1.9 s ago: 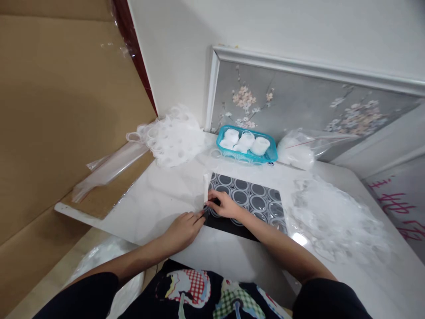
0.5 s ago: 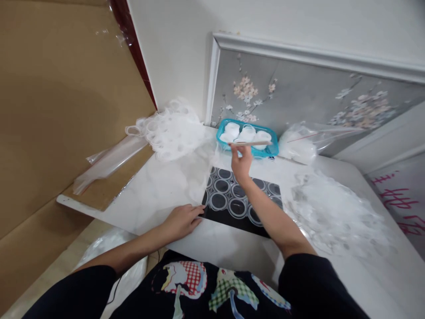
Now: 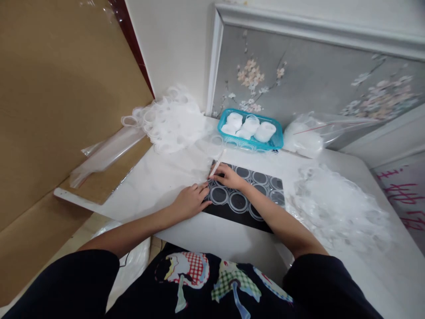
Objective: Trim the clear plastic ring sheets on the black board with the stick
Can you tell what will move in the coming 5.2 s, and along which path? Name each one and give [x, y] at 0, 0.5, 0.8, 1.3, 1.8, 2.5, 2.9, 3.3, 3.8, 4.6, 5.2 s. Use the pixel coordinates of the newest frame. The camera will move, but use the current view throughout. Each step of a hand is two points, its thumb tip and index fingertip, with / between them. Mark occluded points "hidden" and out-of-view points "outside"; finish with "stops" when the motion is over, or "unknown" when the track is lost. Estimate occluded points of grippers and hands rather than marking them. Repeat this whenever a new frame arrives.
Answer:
white stick with black tip: [216, 165] [209, 185] [244, 144] [239, 173] [230, 197] [262, 177] [271, 190] [271, 188] [245, 173] [242, 176] [269, 176]
left hand: [209, 202]/[208, 191] [211, 201]/[209, 190] [210, 202]/[209, 190] [224, 209]/[226, 194] [222, 212]/[226, 198] [227, 165]/[231, 158] [260, 151]/[258, 147] [334, 197]/[340, 185] [214, 196]/[218, 193] [212, 193]/[220, 188] [211, 194]/[221, 180]
right hand: [209, 177]/[208, 177] [212, 180]/[206, 184] [235, 147]/[231, 148] [228, 181]/[227, 182] [230, 189]/[223, 192] [251, 180]/[254, 180] [258, 184]/[258, 186] [255, 183]/[252, 182] [229, 175]/[230, 179] [225, 178]/[225, 182] [250, 169]/[245, 171]

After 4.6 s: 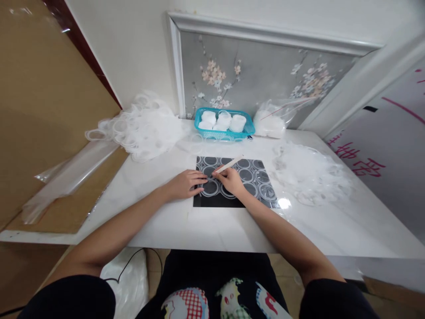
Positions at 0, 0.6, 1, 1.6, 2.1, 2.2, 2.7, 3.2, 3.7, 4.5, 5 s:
white stick with black tip: [227, 166] [251, 158] [232, 186] [228, 196] [247, 169] [247, 168] [248, 169] [263, 152] [249, 183] [258, 169] [257, 172]
bunch of clear plastic discs with rings: hidden hidden hidden hidden hidden hidden hidden hidden [228, 185] [243, 168] [243, 170]
left hand: [204, 189]/[210, 184] [203, 191]/[209, 176] [207, 197]/[209, 174] [211, 196]/[209, 170] [223, 187]/[216, 161] [228, 184]/[222, 161] unknown
right hand: [212, 172]/[214, 176] [233, 156]/[229, 160] [213, 189]/[212, 195] [212, 195]/[208, 198] [233, 171]/[231, 176] [231, 173]/[230, 179] [231, 172]/[229, 177] [250, 156]/[243, 157] [230, 187]/[228, 192] [249, 170]/[246, 176] [246, 172]/[244, 174]

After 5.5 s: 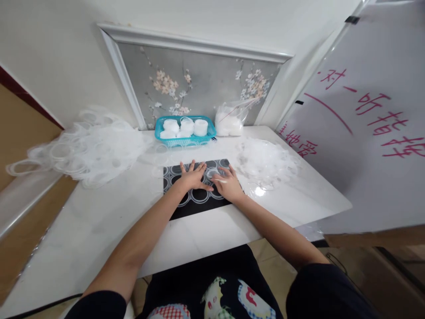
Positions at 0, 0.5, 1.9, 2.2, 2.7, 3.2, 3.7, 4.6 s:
white stick with black tip: [220, 179] [239, 172] [232, 188] [226, 203] [249, 180] [246, 181] [254, 162] [290, 142]
bunch of clear plastic discs with rings: [212, 175] [228, 171] [218, 187] [217, 187] [235, 179] [233, 178] [230, 170] [210, 154]
left hand: [214, 188]/[208, 164] [214, 189]/[206, 163] [214, 195]/[208, 164] [213, 195]/[208, 164] [213, 195]/[208, 164] [214, 192]/[208, 163] [229, 172]/[231, 164] [207, 149]/[202, 152]
right hand: [215, 176]/[212, 177] [232, 173]/[230, 178] [221, 189]/[218, 193] [222, 193]/[215, 193] [239, 181]/[235, 186] [237, 182]/[233, 183] [239, 164]/[238, 168] [269, 143]/[269, 147]

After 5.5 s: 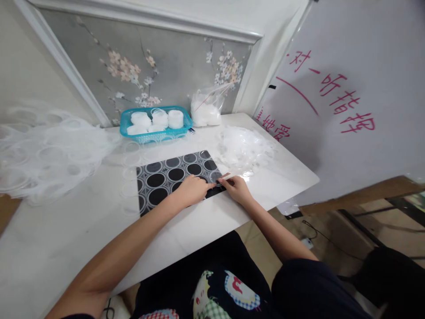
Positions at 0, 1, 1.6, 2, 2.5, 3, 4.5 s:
white stick with black tip: [226, 177] [199, 98] [194, 123] [193, 123] [196, 134] [197, 139] [189, 161]
bunch of clear plastic discs with rings: [214, 183] [142, 136] [133, 140] [133, 140] [131, 138] [129, 137] [138, 136]
left hand: [205, 189]/[214, 185] [133, 141]/[127, 113] [134, 141]/[119, 108] [138, 143]/[121, 110] [140, 143]/[123, 110] [136, 135]/[120, 109] [141, 141]/[117, 109]
right hand: [220, 179]/[219, 185] [158, 120]/[155, 128] [144, 134]/[133, 138] [144, 134]/[138, 138] [144, 142]/[132, 142] [144, 142]/[134, 144] [146, 147]/[135, 150]

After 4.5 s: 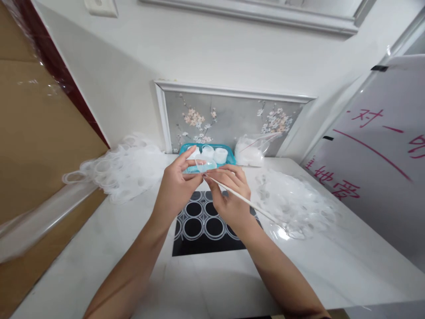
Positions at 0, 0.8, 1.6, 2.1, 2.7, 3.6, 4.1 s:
white stick with black tip: [244, 201] [246, 177] [243, 166] [246, 166] [247, 169] [245, 189] [251, 182]
bunch of clear plastic discs with rings: [206, 168] [200, 171] [201, 183] [200, 188] [199, 187] [197, 187] [201, 178]
left hand: [207, 173]/[196, 147] [205, 172]/[196, 152] [206, 176]/[204, 182] [207, 177]/[205, 182] [206, 180]/[204, 184] [206, 178]/[204, 181] [208, 175]/[206, 178]
right hand: [210, 179]/[203, 179] [212, 172]/[205, 175] [214, 170]/[211, 175] [214, 171]/[211, 175] [210, 175]/[208, 182] [210, 179]/[202, 183] [213, 175]/[206, 178]

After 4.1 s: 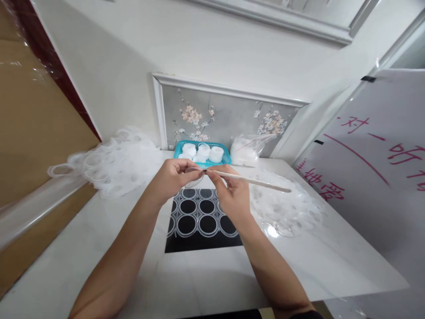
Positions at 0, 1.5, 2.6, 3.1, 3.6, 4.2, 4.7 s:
white stick with black tip: [247, 181] [263, 168] [269, 162] [274, 154] [260, 151] [291, 154] [304, 216]
bunch of clear plastic discs with rings: [198, 175] [208, 166] [210, 167] [216, 181] [226, 174] [238, 188] [256, 209]
left hand: [205, 173]/[202, 176] [198, 168]/[196, 167] [205, 173]/[202, 167] [220, 173]/[218, 172] [229, 182]/[226, 178] [240, 196]/[223, 200] [249, 208]/[254, 209]
right hand: [210, 173]/[203, 176] [229, 160]/[222, 164] [235, 157]/[229, 160] [246, 152]/[242, 159] [243, 155]/[239, 162] [263, 157]/[259, 164] [280, 207]/[274, 212]

